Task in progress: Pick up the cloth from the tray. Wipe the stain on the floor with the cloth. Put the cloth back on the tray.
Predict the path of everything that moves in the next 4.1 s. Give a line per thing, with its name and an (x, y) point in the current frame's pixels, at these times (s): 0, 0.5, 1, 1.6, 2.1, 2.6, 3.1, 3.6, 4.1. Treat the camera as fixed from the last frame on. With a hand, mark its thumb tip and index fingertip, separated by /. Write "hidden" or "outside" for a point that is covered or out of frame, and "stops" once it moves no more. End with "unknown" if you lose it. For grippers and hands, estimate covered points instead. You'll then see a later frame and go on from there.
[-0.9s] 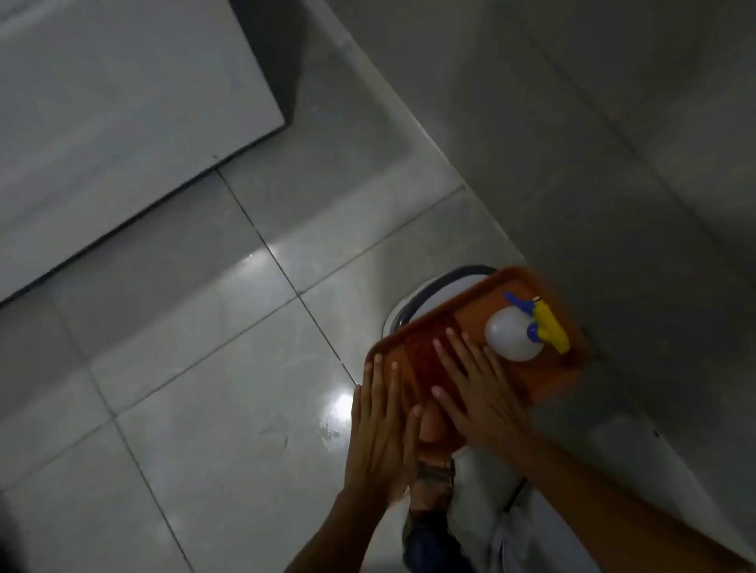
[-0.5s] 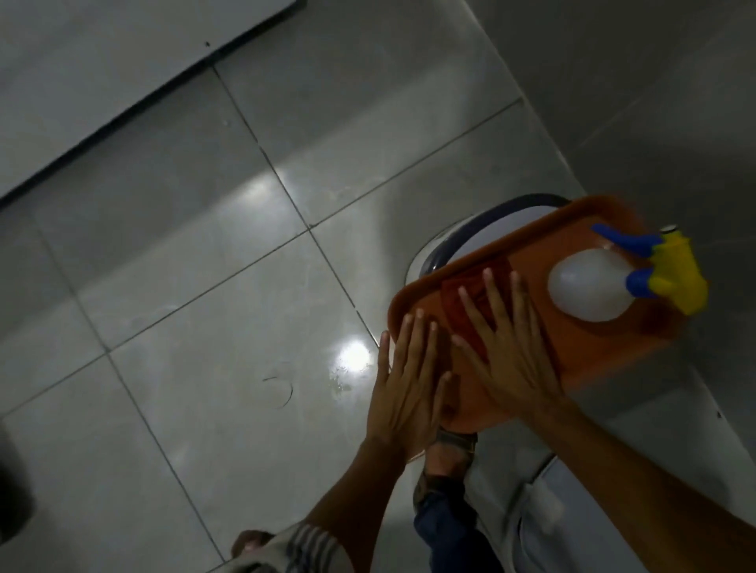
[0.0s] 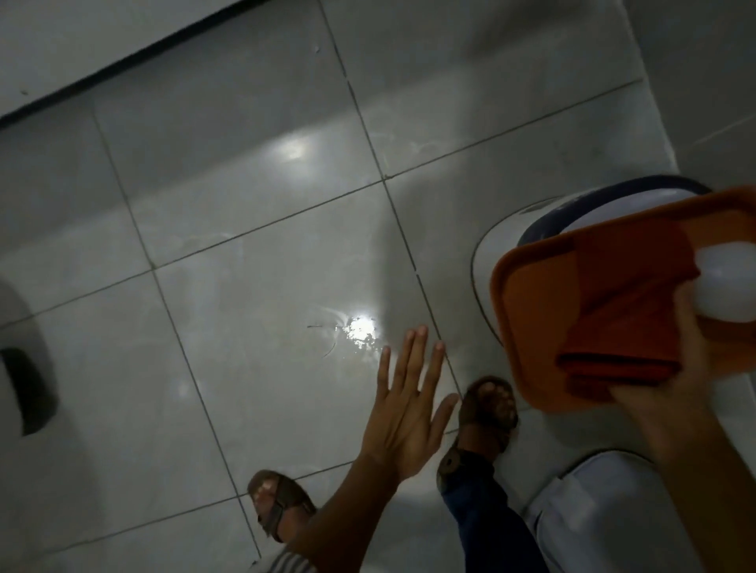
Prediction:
folded red cloth: (628, 307) (424, 347) (328, 323) (321, 364) (357, 354) (336, 330) (351, 411) (441, 370) (662, 314)
left hand: (449, 389)/(431, 337) (308, 406)/(277, 373) (267, 372)/(246, 353) (267, 371)/(244, 352) (277, 369)/(247, 353) (275, 370)/(247, 353) (266, 389)/(251, 369) (326, 390)/(296, 359) (554, 329)/(505, 275)
right hand: (672, 295)/(633, 285) (434, 385)/(434, 343) (313, 327)/(320, 298) (314, 373)/(310, 343) (343, 356)/(351, 327) (321, 330)/(341, 306) (363, 393)/(352, 390) (390, 387)/(408, 309) (657, 323)/(639, 278)

